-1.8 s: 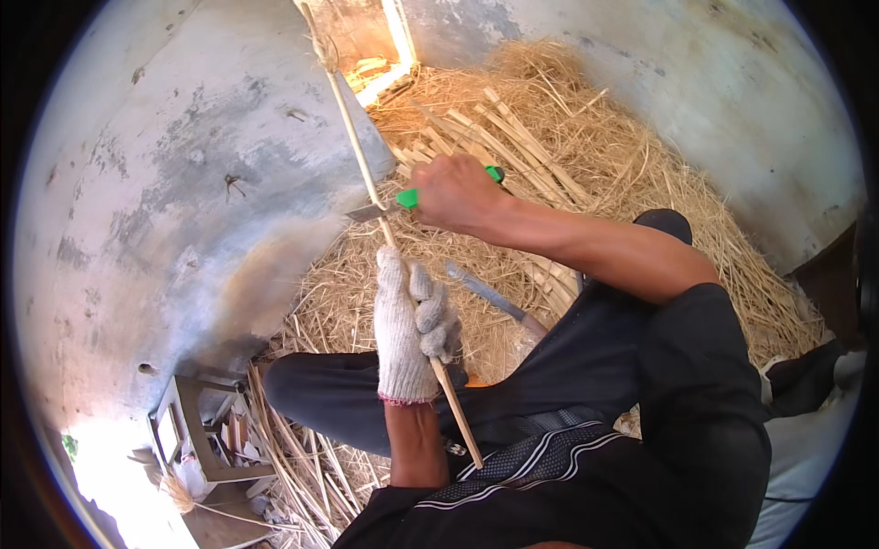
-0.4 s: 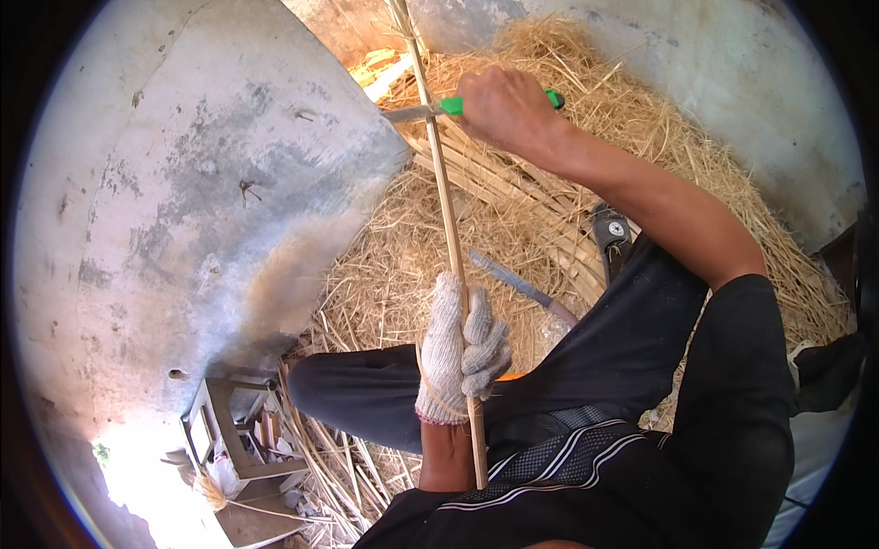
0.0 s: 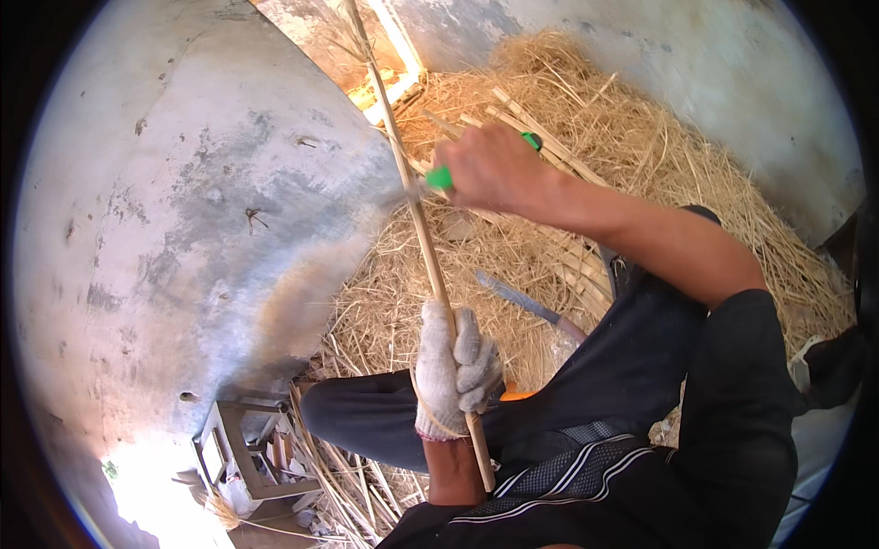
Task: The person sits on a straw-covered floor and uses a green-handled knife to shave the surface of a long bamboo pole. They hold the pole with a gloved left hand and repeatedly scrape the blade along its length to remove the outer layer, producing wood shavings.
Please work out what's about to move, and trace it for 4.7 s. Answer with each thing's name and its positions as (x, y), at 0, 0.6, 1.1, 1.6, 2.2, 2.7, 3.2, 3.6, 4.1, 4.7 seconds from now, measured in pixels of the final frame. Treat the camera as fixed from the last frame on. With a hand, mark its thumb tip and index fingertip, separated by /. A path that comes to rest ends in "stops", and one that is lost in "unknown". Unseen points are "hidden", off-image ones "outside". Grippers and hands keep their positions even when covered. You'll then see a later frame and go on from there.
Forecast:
long bamboo strip: (427, 250) (461, 254) (421, 241) (412, 231) (388, 229) (388, 243) (423, 251) (404, 262) (422, 256) (425, 258)
green-handled knife: (445, 176) (466, 86) (443, 152) (451, 205) (434, 215) (426, 213) (433, 117) (434, 220) (431, 168) (444, 208)
left hand: (430, 304)/(462, 352) (468, 352)/(481, 388) (434, 314)/(478, 295) (391, 270)/(451, 275) (381, 289)/(425, 298) (377, 283)/(414, 294) (409, 273)/(447, 288) (395, 285)/(415, 311) (415, 289)/(445, 315) (411, 291)/(435, 320)
right hand: (453, 168)/(468, 166) (462, 99)/(475, 120) (418, 177)/(424, 200) (453, 206)/(460, 197) (427, 200)/(441, 197) (425, 198)/(432, 201) (429, 108)/(455, 127) (438, 221)/(456, 218) (437, 160)/(452, 165) (452, 214)/(465, 205)

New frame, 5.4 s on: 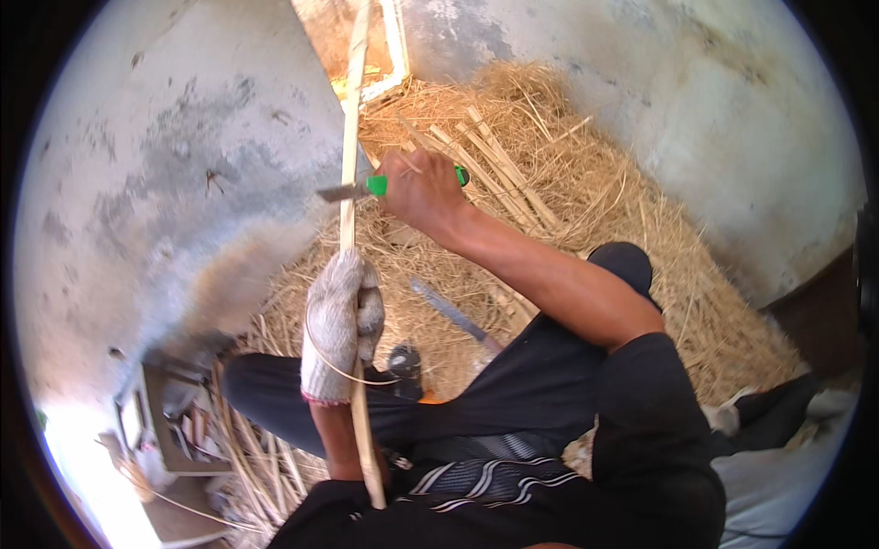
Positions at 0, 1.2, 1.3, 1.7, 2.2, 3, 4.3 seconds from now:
long bamboo strip: (347, 239) (260, 209) (253, 212) (305, 221) (346, 224) (346, 247) (321, 237)
green-handled knife: (385, 184) (398, 188) (396, 182) (381, 200) (380, 176) (382, 207) (360, 205)
left hand: (351, 252)/(370, 280) (274, 236)/(301, 249) (271, 236)/(298, 246) (280, 234)/(315, 284) (325, 233)/(361, 288) (319, 244)/(346, 297) (323, 240)/(344, 275)
right hand: (383, 171)/(396, 177) (376, 193)/(385, 190) (367, 190)/(372, 186) (354, 194)/(366, 192) (385, 163)/(399, 170) (388, 203)/(396, 203) (368, 191)/(380, 198)

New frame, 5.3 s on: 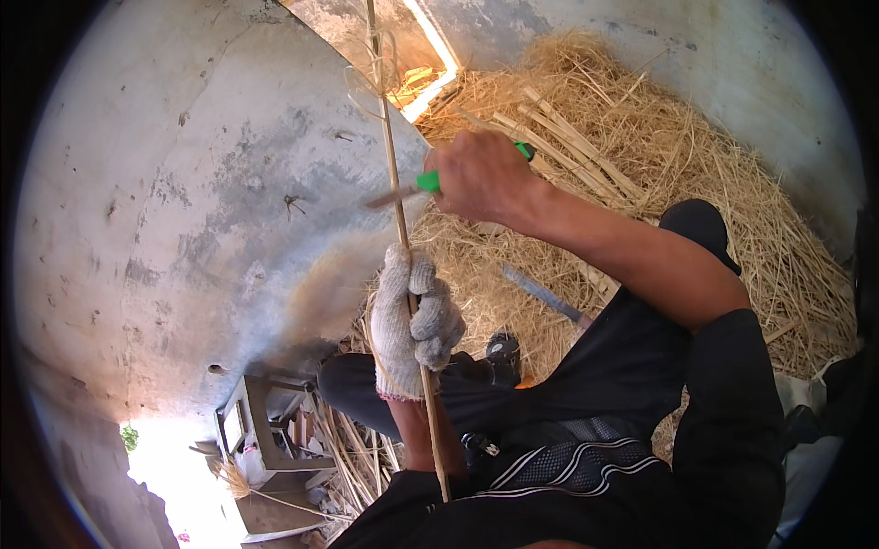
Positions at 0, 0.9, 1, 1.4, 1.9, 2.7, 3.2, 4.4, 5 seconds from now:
long bamboo strip: (404, 239) (417, 255) (412, 261) (408, 266) (520, 250) (390, 237) (392, 231) (417, 259) (409, 253)
green-handled knife: (435, 180) (453, 193) (457, 230) (450, 230) (500, 112) (463, 176) (442, 174) (441, 184) (468, 153)
left hand: (391, 251)/(416, 281) (398, 259)/(416, 293) (394, 259)/(412, 292) (392, 256)/(415, 279) (475, 258)/(499, 297) (386, 243)/(421, 249) (396, 244)/(432, 249) (417, 288)/(441, 336) (396, 288)/(424, 352)
right hand: (442, 175)/(453, 172) (445, 206)/(471, 207) (455, 230)/(469, 228) (453, 223)/(467, 221) (501, 132)/(510, 141) (449, 184)/(476, 189) (420, 199)/(428, 205) (441, 163)/(456, 170) (450, 148)/(481, 171)

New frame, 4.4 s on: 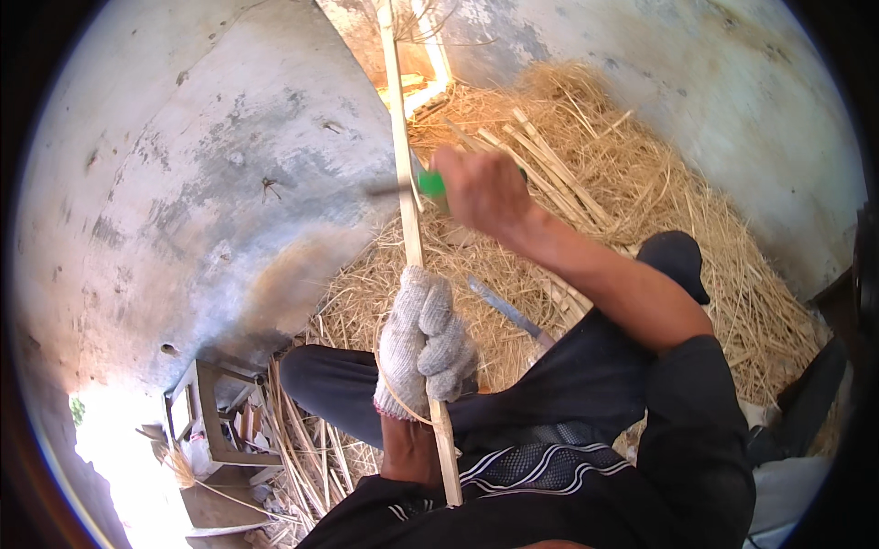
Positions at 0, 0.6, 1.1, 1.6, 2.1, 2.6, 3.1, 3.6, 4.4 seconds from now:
long bamboo strip: (413, 247) (405, 241) (409, 238) (418, 260) (401, 254) (389, 270) (401, 259) (409, 249) (405, 260)
green-handled knife: (435, 183) (470, 156) (439, 240) (439, 192) (433, 271) (412, 239) (468, 155) (448, 217) (430, 186)
left hand: (408, 277)/(429, 325) (385, 275)/(411, 339) (387, 276)/(416, 334) (402, 286)/(422, 344) (386, 287)/(407, 340) (387, 287)/(402, 335) (383, 275)/(407, 323) (412, 266)/(442, 286) (390, 270)/(417, 295)
right hand: (439, 162)/(453, 171) (454, 149)/(478, 175) (437, 233)/(451, 227) (438, 174)/(463, 183) (428, 263)/(456, 255) (427, 197)/(451, 207) (451, 161)/(478, 175) (418, 235)/(435, 231) (437, 183)/(451, 194)

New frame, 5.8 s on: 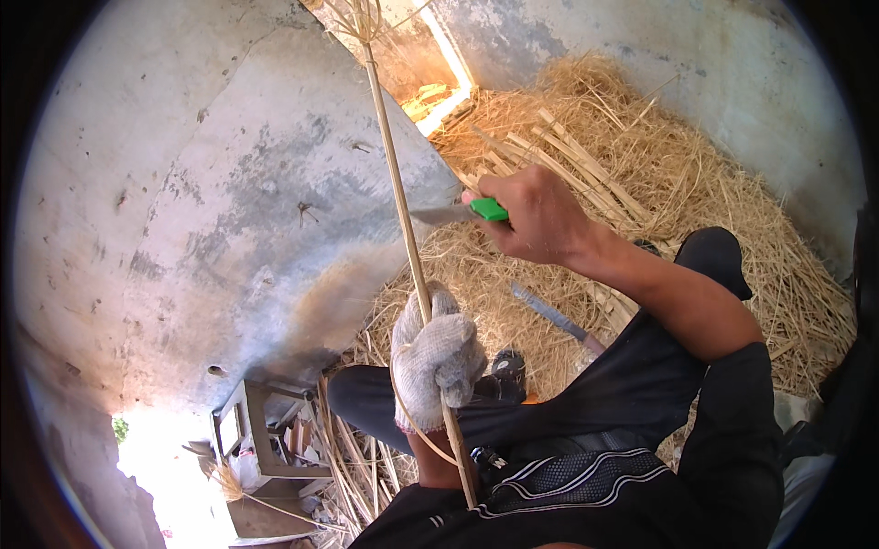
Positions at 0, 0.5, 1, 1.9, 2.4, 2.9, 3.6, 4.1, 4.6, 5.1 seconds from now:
long bamboo strip: (412, 250) (427, 259) (441, 254) (443, 263) (443, 276) (457, 277) (445, 282) (475, 278) (455, 280) (470, 278)
green-handled knife: (486, 209) (464, 253) (464, 232) (467, 223) (459, 225) (467, 177) (463, 201) (504, 123) (476, 176) (498, 131)
left hand: (462, 317)/(443, 323) (487, 305)/(468, 313) (478, 280)/(460, 287) (482, 289)/(459, 292) (480, 299)/(459, 300) (495, 310)/(475, 313) (484, 318)/(467, 318) (507, 339)/(489, 340) (494, 343)/(476, 348) (507, 353)/(488, 355)
right hand: (474, 205)/(490, 210) (466, 225)/(484, 229) (459, 221)/(479, 220) (471, 205)/(488, 213) (471, 216)/(482, 220) (484, 181)/(492, 188) (477, 199)/(486, 202) (510, 129)/(521, 135) (486, 177)/(499, 179) (505, 141)/(519, 155)

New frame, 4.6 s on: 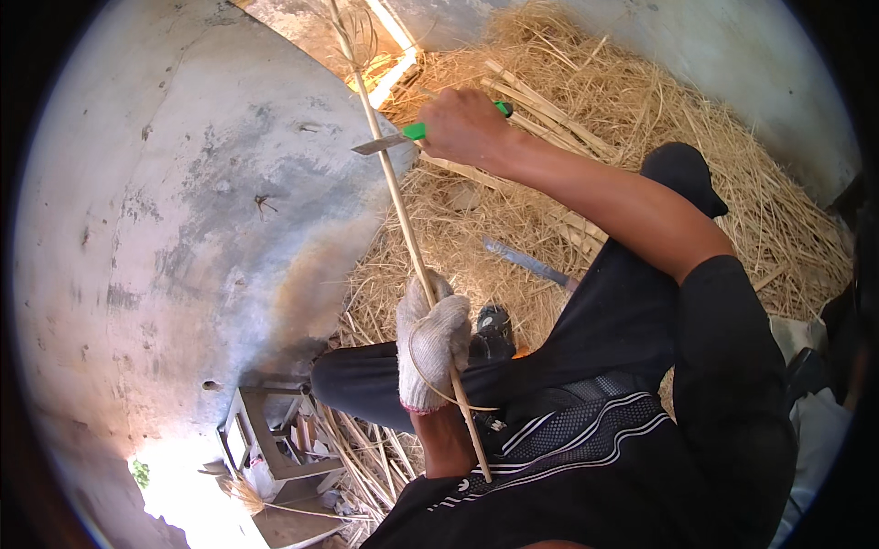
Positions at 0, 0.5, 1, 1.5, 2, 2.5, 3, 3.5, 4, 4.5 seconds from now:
long bamboo strip: (409, 236) (425, 231) (404, 242) (451, 215) (400, 232) (401, 248) (399, 229) (414, 248) (426, 240) (440, 239)
green-handled knife: (420, 129) (439, 80) (429, 114) (441, 79) (438, 236) (427, 164) (455, 129) (429, 173) (429, 151) (483, 34)
left hand: (462, 297)/(445, 305) (479, 306)/(459, 311) (460, 287)/(447, 300) (496, 302)/(491, 301) (437, 282)/(431, 259) (440, 298)/(424, 261) (422, 278)/(419, 254) (430, 275)/(424, 258) (440, 276)/(434, 253) (455, 343)/(452, 317)
right hand: (430, 128)/(445, 127) (447, 89)/(465, 101) (397, 131)/(432, 157) (398, 104)/(438, 129) (440, 233)/(458, 219) (439, 156)/(453, 160) (444, 145)/(468, 151) (437, 157)/(455, 163) (430, 152)/(445, 151) (484, 47)/(497, 62)

